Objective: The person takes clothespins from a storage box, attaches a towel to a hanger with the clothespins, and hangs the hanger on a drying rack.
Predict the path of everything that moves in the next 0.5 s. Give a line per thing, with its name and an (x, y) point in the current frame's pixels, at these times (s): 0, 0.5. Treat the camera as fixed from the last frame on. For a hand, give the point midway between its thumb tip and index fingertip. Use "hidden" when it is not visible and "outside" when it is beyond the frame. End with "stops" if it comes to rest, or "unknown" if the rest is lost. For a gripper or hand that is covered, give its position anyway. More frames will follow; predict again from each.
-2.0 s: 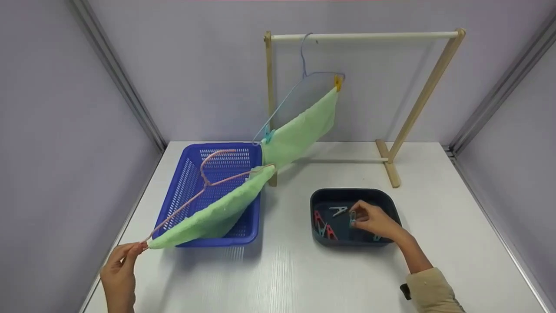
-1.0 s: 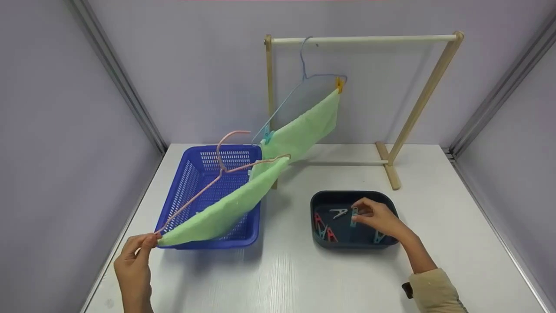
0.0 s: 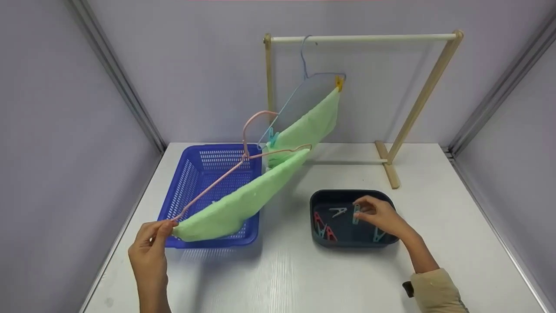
pink wire hanger: (247, 157) (253, 146)
light green towel: (243, 203) (265, 200)
left hand: (169, 221) (177, 212)

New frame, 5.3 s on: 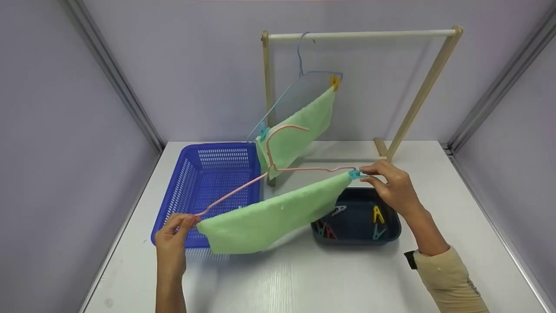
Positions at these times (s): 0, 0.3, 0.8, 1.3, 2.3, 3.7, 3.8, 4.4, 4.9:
pink wire hanger: (272, 169) (276, 173) (278, 178) (276, 176) (273, 173) (267, 169) stops
right hand: (361, 176) (360, 178) (358, 180) (356, 181) (361, 177) (348, 193) (345, 195) (335, 200) (332, 204)

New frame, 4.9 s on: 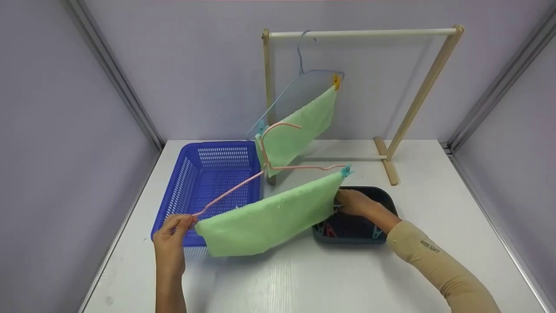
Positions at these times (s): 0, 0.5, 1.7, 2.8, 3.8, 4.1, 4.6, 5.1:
teal clothespin: (346, 171) (346, 173) (345, 172) (341, 167) (337, 163) stops
grey clothespin: (338, 206) hidden hidden (342, 202) (349, 198) (346, 199) (333, 202) (326, 210)
right hand: (332, 203) (337, 210) (334, 210) (338, 200) (348, 197) (345, 197) (335, 200) (327, 207)

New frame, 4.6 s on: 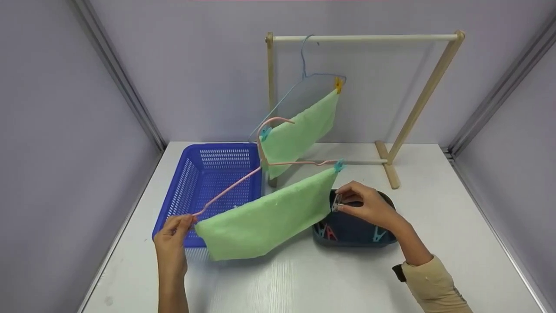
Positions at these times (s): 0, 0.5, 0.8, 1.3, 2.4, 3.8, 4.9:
grey clothespin: (335, 204) (328, 212) (326, 215) (321, 212) (308, 214) (284, 213) (270, 219)
right hand: (337, 202) (328, 209) (326, 211) (321, 212) (307, 215) (284, 216) (269, 221)

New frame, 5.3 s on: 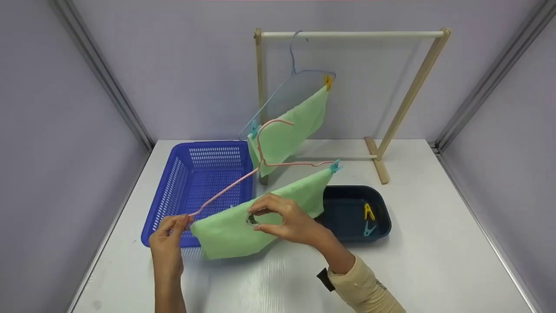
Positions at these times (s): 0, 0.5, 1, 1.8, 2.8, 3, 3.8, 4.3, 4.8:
light green towel: (261, 219) (261, 219) (257, 220) (282, 206) (275, 209) (275, 210) (274, 210) stops
grey clothespin: (251, 219) (243, 220) (236, 221) (225, 223) (208, 222) (205, 225) (199, 226) stops
right hand: (252, 222) (244, 223) (235, 223) (224, 224) (208, 223) (205, 225) (199, 226) (198, 228) (196, 232)

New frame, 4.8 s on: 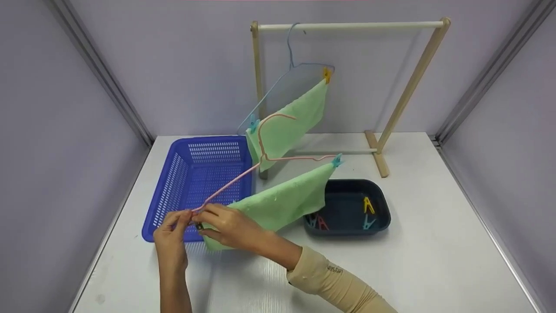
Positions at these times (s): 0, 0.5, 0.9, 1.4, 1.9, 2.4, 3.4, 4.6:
light green towel: (270, 206) (270, 206) (273, 204) (256, 222) (264, 214) (268, 210) stops
right hand: (195, 227) (200, 226) (215, 219) (238, 205) (258, 195) (288, 181) (336, 158) (341, 159)

